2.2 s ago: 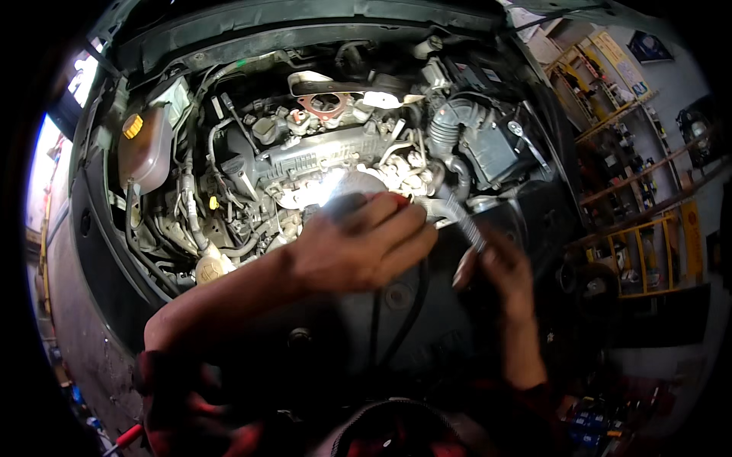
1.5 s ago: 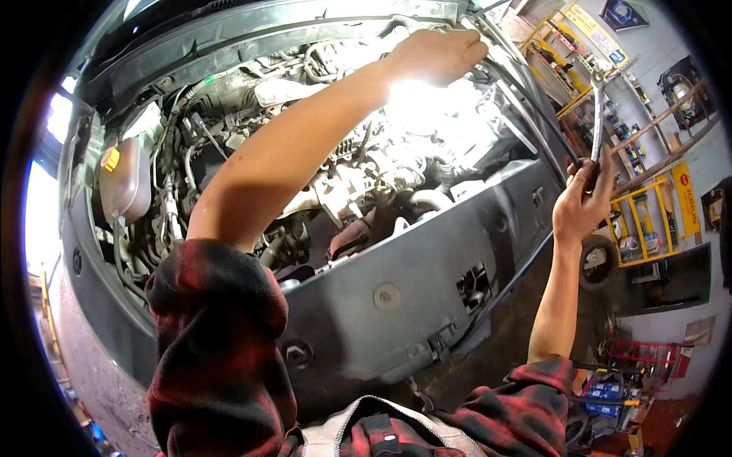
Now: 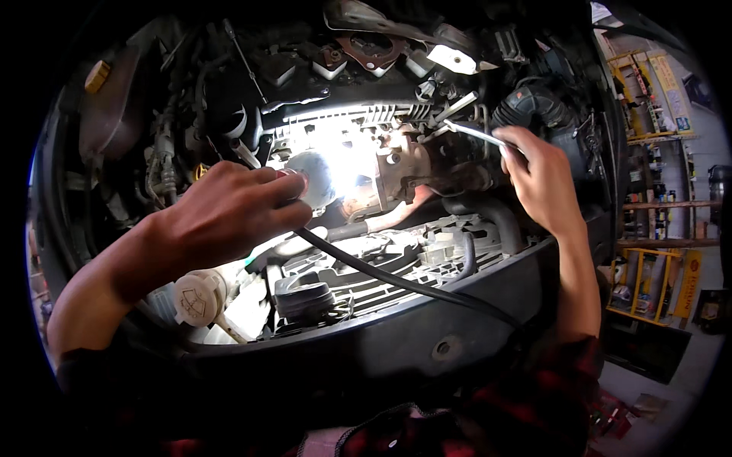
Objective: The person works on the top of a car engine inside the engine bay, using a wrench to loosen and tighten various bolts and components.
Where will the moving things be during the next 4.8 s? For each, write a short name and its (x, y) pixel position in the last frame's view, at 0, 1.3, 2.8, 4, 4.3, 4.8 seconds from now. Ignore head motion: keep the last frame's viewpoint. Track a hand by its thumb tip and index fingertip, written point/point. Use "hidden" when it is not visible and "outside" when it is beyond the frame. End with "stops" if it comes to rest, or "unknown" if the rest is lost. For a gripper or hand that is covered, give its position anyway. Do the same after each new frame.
corded work lamp with red socket: (311, 179) (298, 177) (292, 178) (297, 175) (298, 175) (304, 175)
left hand: (288, 210)/(295, 205) (285, 221)/(289, 214) (291, 219)/(290, 219) (289, 218)/(288, 216) stops
right hand: (507, 149)/(500, 135) (422, 129)/(427, 130) (441, 116)/(441, 115) (430, 122)/(427, 124) (426, 129)/(425, 129) (425, 136)/(428, 136)

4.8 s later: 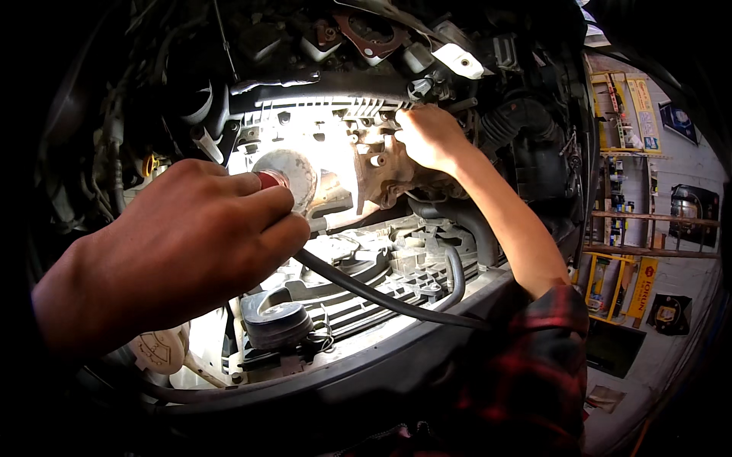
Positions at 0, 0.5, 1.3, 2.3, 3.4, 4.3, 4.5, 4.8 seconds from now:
corded work lamp with red socket: (284, 179) (284, 180) (290, 181) (300, 239) (339, 225) (520, 158) (607, 161) (517, 215)
left hand: (251, 235)/(257, 230) (259, 229)/(261, 229) (261, 228)/(267, 225) (265, 275)/(281, 275) (437, 285)/(452, 270) (614, 302)/(616, 273) (635, 260)/(635, 249) (571, 286)/(574, 279)
right hand: (408, 136)/(410, 136) (376, 139)/(397, 134) (370, 141)/(394, 108) (377, 132)/(388, 112) (394, 124)/(404, 126) (574, 117)/(569, 135) (653, 173)/(642, 173) (622, 191)/(611, 190)

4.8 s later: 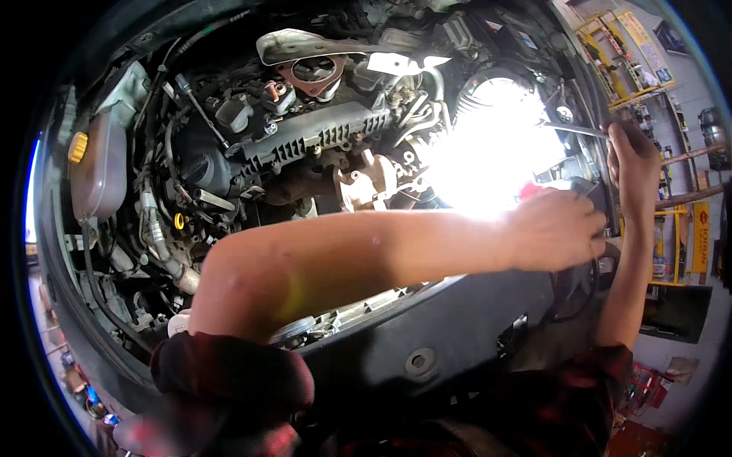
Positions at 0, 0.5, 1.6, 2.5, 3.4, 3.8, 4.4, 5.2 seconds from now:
corded work lamp with red socket: (498, 189) (477, 142) (455, 111) (376, 215) (320, 242) (338, 225) (384, 218) (386, 227)
silver combination wrench: (581, 130) (594, 110) (581, 103) (603, 119) (478, 151) (454, 163) (482, 145) (405, 122)
left hand: (580, 251)/(584, 243) (572, 189)/(589, 182) (485, 174)/(491, 168) (524, 262)/(519, 245) (409, 255)/(426, 234) (372, 251)/(391, 232) (415, 243)/(428, 230) (377, 132)/(375, 139)
right hand: (613, 123)/(604, 127) (649, 124)/(638, 116) (652, 138)/(639, 117) (702, 194)/(684, 161) (591, 157)/(577, 140) (555, 164)/(542, 148) (575, 151)/(566, 135) (456, 97)/(449, 92)

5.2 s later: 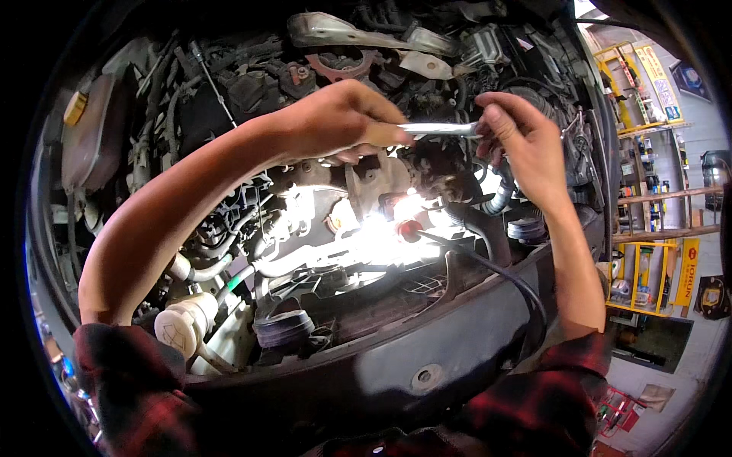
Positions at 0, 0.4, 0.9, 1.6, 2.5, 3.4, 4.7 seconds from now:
silver combination wrench: (435, 129) (372, 127) (393, 131) (417, 136) (400, 142) (385, 142) (389, 148)
left hand: (408, 136)/(401, 142) (361, 145)/(356, 145) (377, 149)/(379, 148) (397, 145)/(401, 140) (384, 151)/(385, 148) (386, 144)/(385, 145) (378, 153)/(384, 149)
right hand: (490, 113)/(480, 106) (494, 131)/(490, 132) (487, 137)/(486, 135) (483, 139)/(482, 135) (467, 143)/(468, 136) (445, 131)/(443, 122) (442, 138)/(441, 129)

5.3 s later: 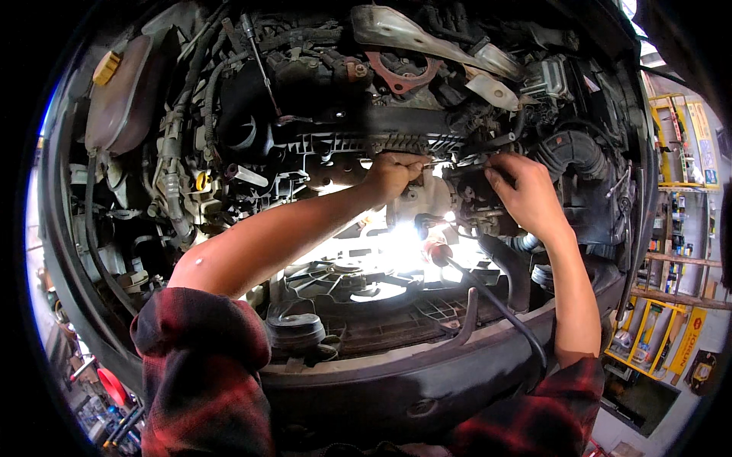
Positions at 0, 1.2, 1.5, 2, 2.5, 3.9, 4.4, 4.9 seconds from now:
silver combination wrench: (435, 165) (436, 163) (431, 162) (424, 162) (419, 158) (437, 164) stops
left hand: (422, 165)/(429, 164) (424, 163)/(428, 161) (418, 168)/(423, 166) (404, 152)/(410, 151) (403, 158)/(410, 156) (425, 164)/(425, 160) (426, 167)/(426, 163) (430, 161)/(433, 159)
right hand: (492, 175)/(492, 164) (554, 196)/(549, 195) (388, 169)/(381, 149) (279, 143)/(285, 133) (587, 180)/(603, 172) (470, 172)/(464, 163) (466, 177)/(459, 167) (463, 176)/(459, 166)

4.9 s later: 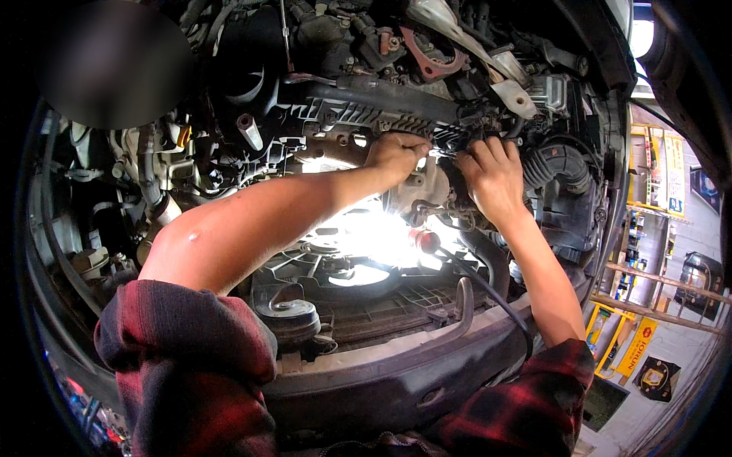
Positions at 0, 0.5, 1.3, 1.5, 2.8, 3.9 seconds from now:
silver combination wrench: (436, 152) (431, 151) (415, 146) (416, 148) (414, 149) (422, 148)
left hand: (425, 148)/(426, 146) (412, 152)/(415, 149) (395, 146)/(393, 142) (396, 149)/(393, 154) (391, 149)/(388, 151) (409, 151)/(394, 151)

